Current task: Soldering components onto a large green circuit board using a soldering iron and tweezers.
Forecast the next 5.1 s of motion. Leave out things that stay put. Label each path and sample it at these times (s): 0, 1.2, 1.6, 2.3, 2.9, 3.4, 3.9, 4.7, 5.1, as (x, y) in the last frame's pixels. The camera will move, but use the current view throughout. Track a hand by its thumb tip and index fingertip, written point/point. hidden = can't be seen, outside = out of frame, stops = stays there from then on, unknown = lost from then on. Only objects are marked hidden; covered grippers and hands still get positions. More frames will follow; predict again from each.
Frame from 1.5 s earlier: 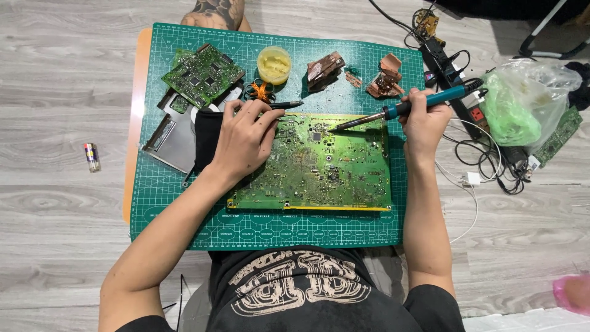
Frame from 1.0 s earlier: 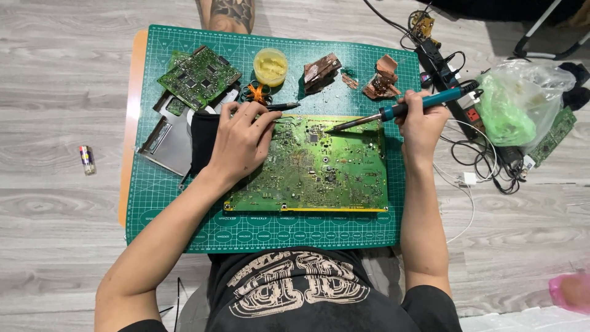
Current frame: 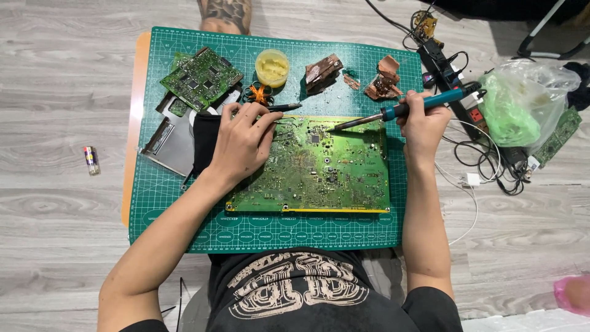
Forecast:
teal-handled soldering iron: (399, 111) (400, 109) (402, 109) (399, 110) (403, 109) (403, 108) (403, 109) (406, 110) (412, 104)
right hand: (413, 92)/(404, 104) (412, 93)/(407, 103) (415, 93)/(409, 102) (414, 92)/(405, 102) (422, 89)/(408, 102) (422, 87)/(408, 100) (424, 89)/(411, 100) (428, 88)/(415, 101) (437, 86)/(420, 98)

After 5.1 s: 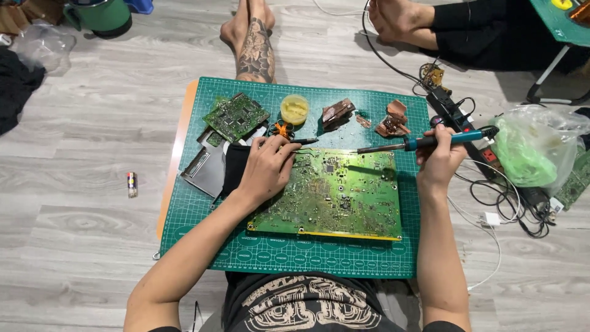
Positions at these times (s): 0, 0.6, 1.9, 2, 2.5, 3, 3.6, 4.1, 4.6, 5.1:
teal-handled soldering iron: (421, 143) (398, 152) (394, 153) (395, 151) (400, 152) (408, 156) stops
right hand: (444, 127)/(428, 137) (407, 134)/(401, 144) (401, 138)/(396, 145) (403, 137)/(397, 144) (408, 135)/(405, 145) (419, 135)/(416, 150) (418, 135)/(415, 150) (420, 136)/(416, 150) (414, 136)/(409, 149) (415, 136)/(411, 149)

